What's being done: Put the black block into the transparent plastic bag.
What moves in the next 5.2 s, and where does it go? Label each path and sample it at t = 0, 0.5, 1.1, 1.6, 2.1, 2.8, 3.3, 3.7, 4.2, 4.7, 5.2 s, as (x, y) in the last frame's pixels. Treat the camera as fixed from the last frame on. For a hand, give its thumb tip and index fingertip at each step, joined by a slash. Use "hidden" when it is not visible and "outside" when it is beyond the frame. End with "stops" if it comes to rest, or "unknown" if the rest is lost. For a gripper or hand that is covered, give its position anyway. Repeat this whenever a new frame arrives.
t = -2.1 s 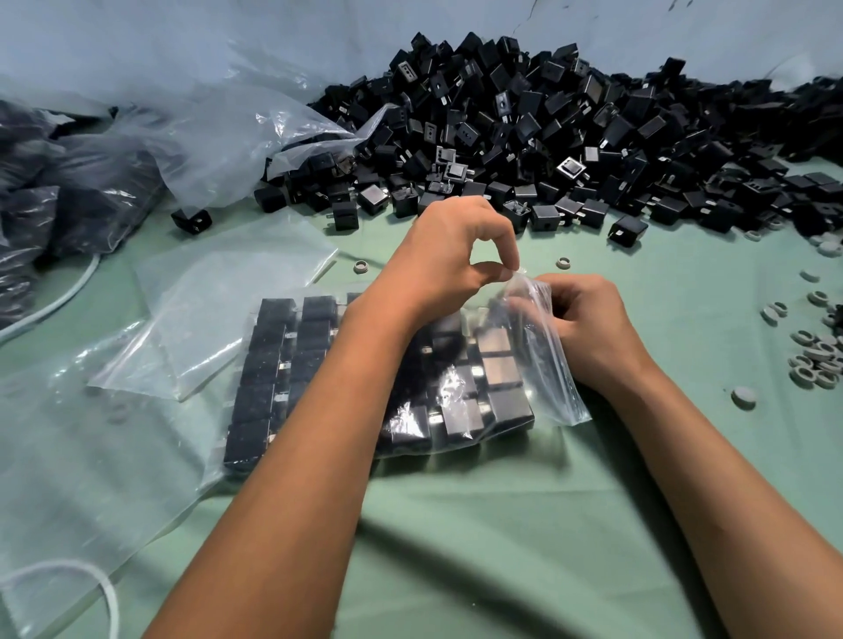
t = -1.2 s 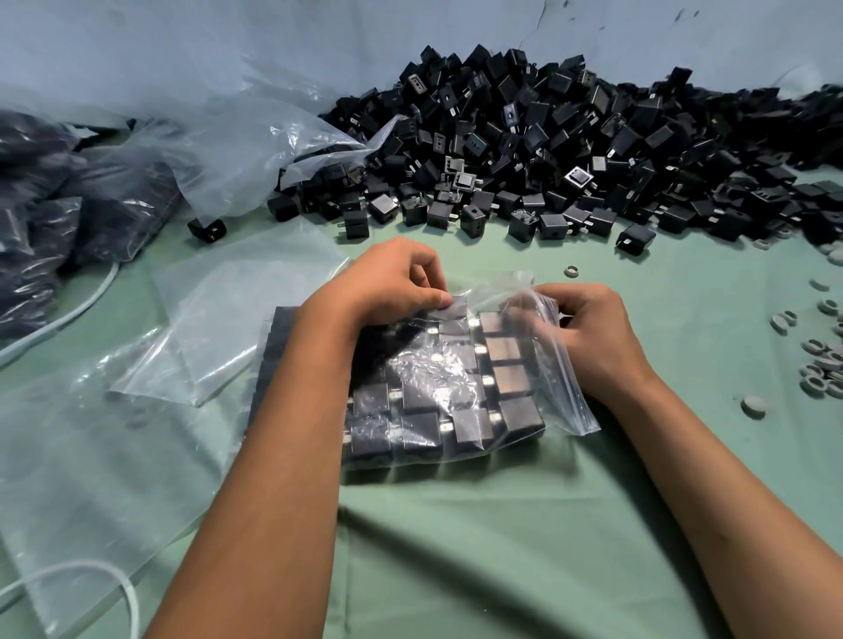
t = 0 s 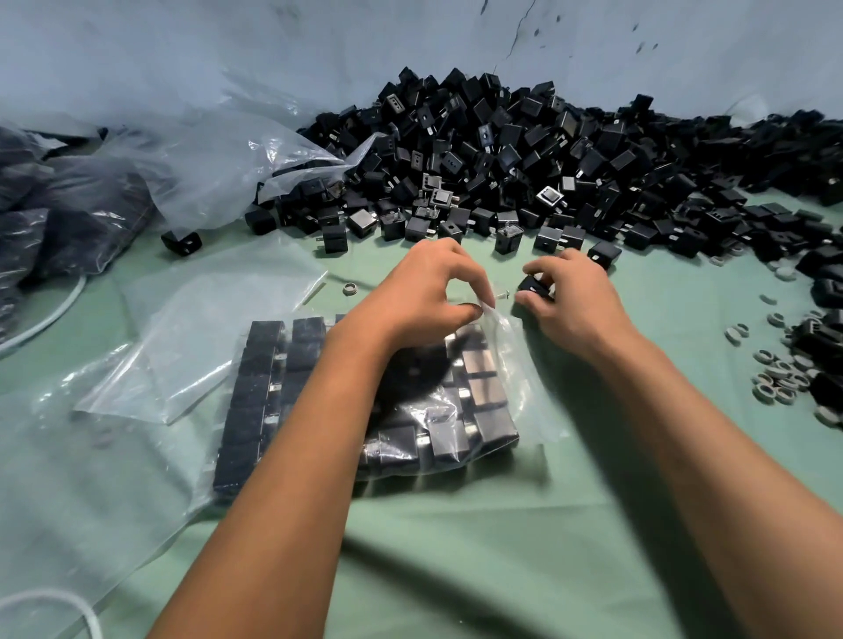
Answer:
black charger block: (532, 289) (515, 313) (501, 323) (495, 323) (497, 324) (483, 320) (475, 318) (463, 318) hidden hidden hidden
left hand: (477, 309)/(496, 304) (488, 304)/(495, 293) (441, 290)/(445, 291) (443, 296)/(451, 291) (487, 298)/(504, 293) (487, 286)/(499, 283) (473, 325)/(454, 296) (436, 278)/(441, 283) (446, 293)/(455, 295) (463, 309)/(437, 304) (493, 290)/(466, 277)
right hand: (519, 291)/(527, 267) (505, 332)/(506, 305) (496, 327)/(496, 306) (502, 340)/(495, 310) (492, 336)/(487, 311) (489, 313)/(490, 321) (477, 324)/(476, 314) (512, 268)/(516, 301) (493, 307)/(513, 296) (485, 308)/(509, 296) (495, 310)/(517, 292)

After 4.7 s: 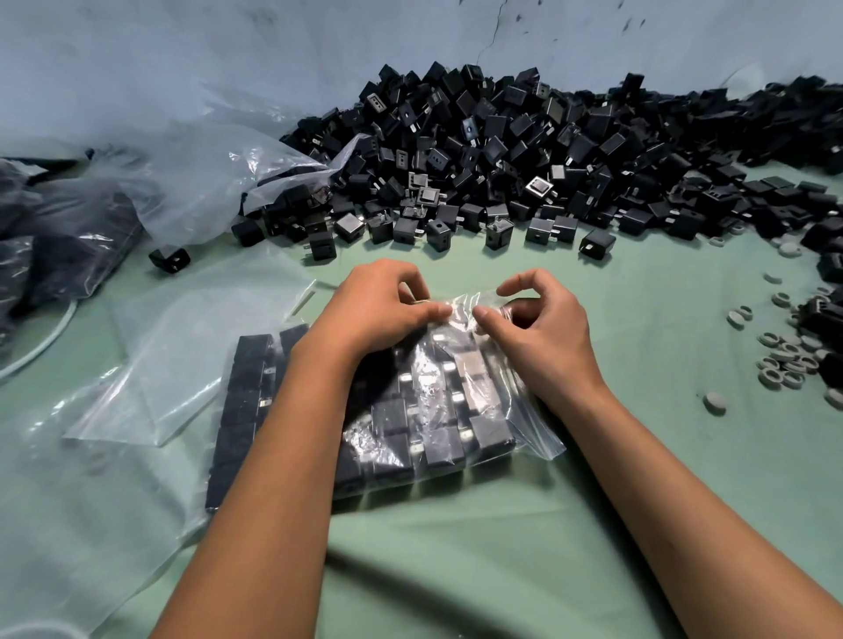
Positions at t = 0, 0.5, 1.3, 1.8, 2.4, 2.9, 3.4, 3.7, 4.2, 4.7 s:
black charger block: (597, 244) (597, 244) (588, 249) (553, 324) (541, 398) (530, 415) (527, 411) (526, 410) (526, 417) (517, 426)
left hand: (454, 310)/(427, 306) (483, 289)/(457, 276) (535, 310)/(487, 279) (515, 342)/(540, 356) (523, 350)/(535, 346) (525, 355)/(534, 344) (528, 352)/(532, 341) (528, 353)/(530, 340) (494, 337)/(485, 298) (499, 355)/(457, 317)
right hand: (475, 308)/(499, 294) (486, 309)/(508, 289) (587, 278)/(578, 242) (540, 343)/(542, 302) (547, 415)/(516, 389) (539, 400)/(522, 392) (540, 402)/(528, 382) (542, 397)/(530, 377) (538, 400)/(534, 386) (536, 425)/(514, 399)

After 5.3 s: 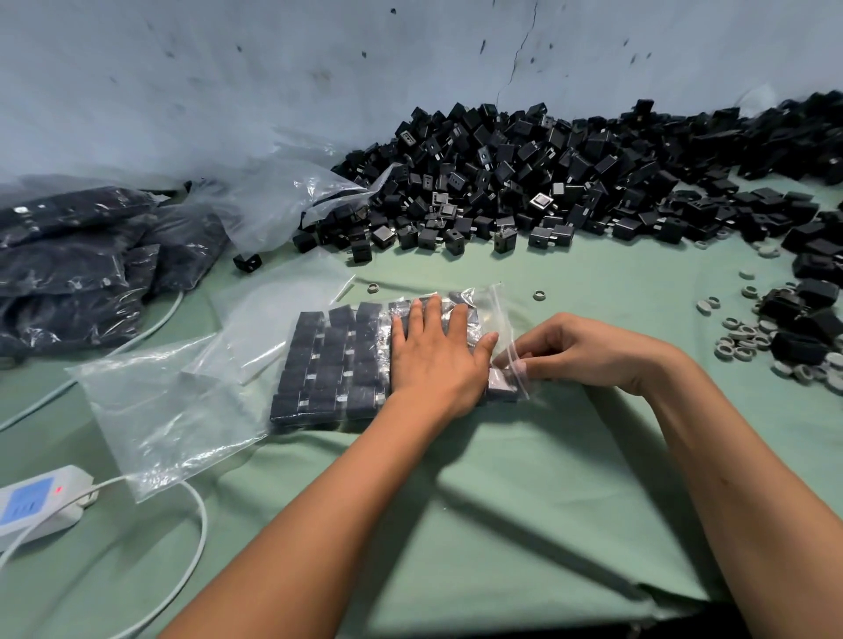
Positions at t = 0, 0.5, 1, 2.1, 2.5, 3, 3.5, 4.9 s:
black charger block: (504, 241) (504, 241) (504, 241) (504, 241) (504, 241) (504, 241) (530, 254) (518, 322)
left hand: (488, 330)/(459, 301) (492, 332)/(461, 301) (497, 334)/(461, 303) (395, 329)/(368, 298) (461, 324)/(442, 285) (459, 328)/(445, 292) (456, 330)/(440, 290) (477, 305)/(520, 301)
right hand: (512, 368)/(501, 373) (502, 370)/(507, 381) (531, 341)/(526, 360) (498, 369)/(498, 385) (485, 369)/(495, 372) (521, 261)/(526, 251) (514, 262)/(525, 247) (514, 346)/(503, 324)

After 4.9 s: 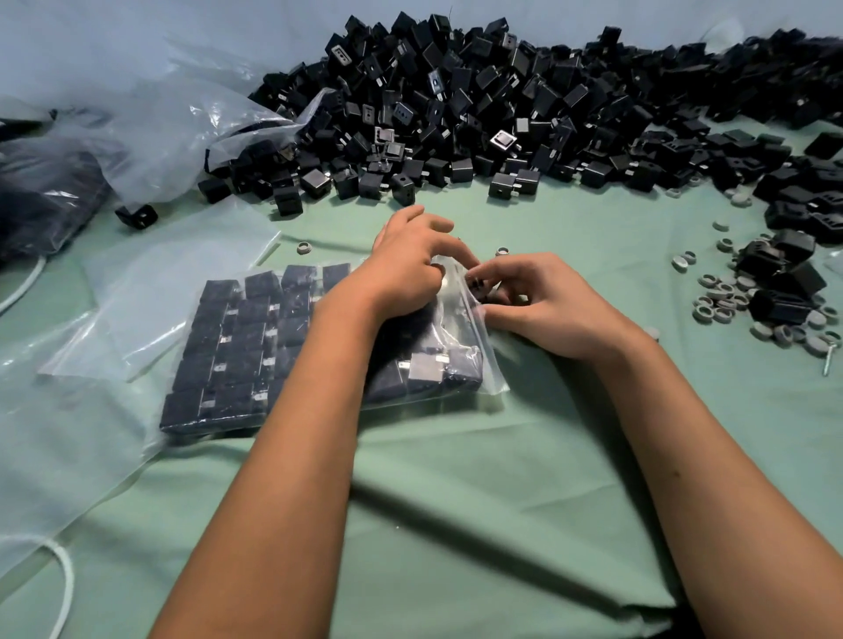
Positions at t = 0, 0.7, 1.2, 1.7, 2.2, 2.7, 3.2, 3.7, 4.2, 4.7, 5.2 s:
black charger block: (481, 286) (472, 316) (458, 322) (452, 332) stops
black charger block: (403, 190) (403, 190) (403, 190) (403, 190) hidden hidden hidden (454, 292) (455, 296) (456, 302) (451, 307)
left hand: (431, 266)/(482, 260) (432, 260)/(464, 262) (441, 264)/(466, 265) (445, 269)/(466, 268) (444, 265)/(456, 262) (448, 265)/(461, 259) (444, 258)/(450, 245) (444, 254)/(448, 242) (449, 258)/(456, 249) (437, 242)/(458, 238) (428, 251)/(480, 236)
right hand: (475, 314)/(462, 288) (473, 334)/(448, 313) (451, 329)/(450, 319) (486, 257)/(479, 257) (410, 228)/(388, 213) (473, 213)/(486, 214) (460, 280)/(457, 274) (456, 306)/(456, 276) (454, 290)/(445, 285) (465, 276)/(459, 290) (494, 261)/(478, 260)

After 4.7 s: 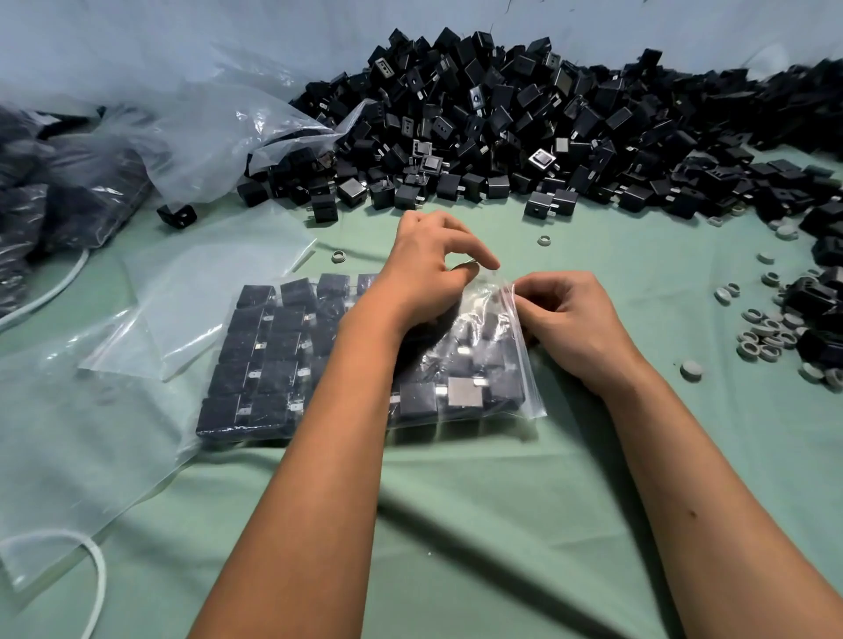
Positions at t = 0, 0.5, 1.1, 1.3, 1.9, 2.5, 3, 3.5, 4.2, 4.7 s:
black charger block: (537, 206) (537, 206) (520, 231) (527, 255) (512, 290) hidden hidden hidden hidden hidden
black charger block: (564, 203) (564, 203) (564, 203) (564, 203) (564, 203) (564, 203) (564, 203) (564, 203) (552, 203) (525, 265)
left hand: (476, 261)/(498, 258) (465, 269)/(519, 257) (473, 268)/(496, 281) (481, 280)/(498, 279) (482, 271)/(489, 257) (485, 268)/(491, 254) stops
right hand: (503, 297)/(497, 310) (532, 283)/(516, 281) (516, 240)/(505, 222) (516, 260)/(521, 238) (495, 280)/(489, 277) (481, 277)/(479, 284) (474, 289)/(469, 299) (496, 267)/(482, 278) (552, 229)/(541, 192) (520, 267)/(507, 242)

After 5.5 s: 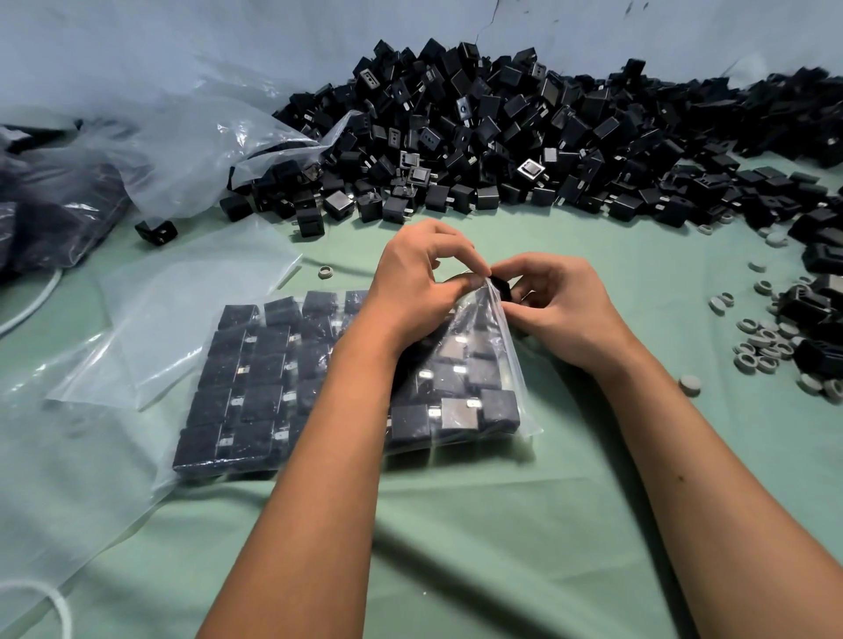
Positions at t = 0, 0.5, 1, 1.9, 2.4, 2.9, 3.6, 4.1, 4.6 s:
black charger block: (499, 290) (491, 303) (491, 299) (489, 298) (476, 302) (475, 308) (473, 308) hidden hidden
left hand: (479, 280)/(487, 271) (477, 266)/(477, 259) (461, 267)/(475, 258) (462, 277)/(471, 267) (466, 275)/(498, 274) (486, 280)/(495, 280) (475, 258)/(482, 262) (506, 288)/(463, 253) (503, 297)/(462, 254)
right hand: (489, 305)/(487, 279) (493, 310)/(478, 284) (506, 312)/(493, 284) (500, 307)/(480, 280) (496, 283)/(498, 283) (492, 285)/(507, 278) (510, 264)/(510, 253) (506, 277)/(510, 261) (531, 226)/(540, 192)

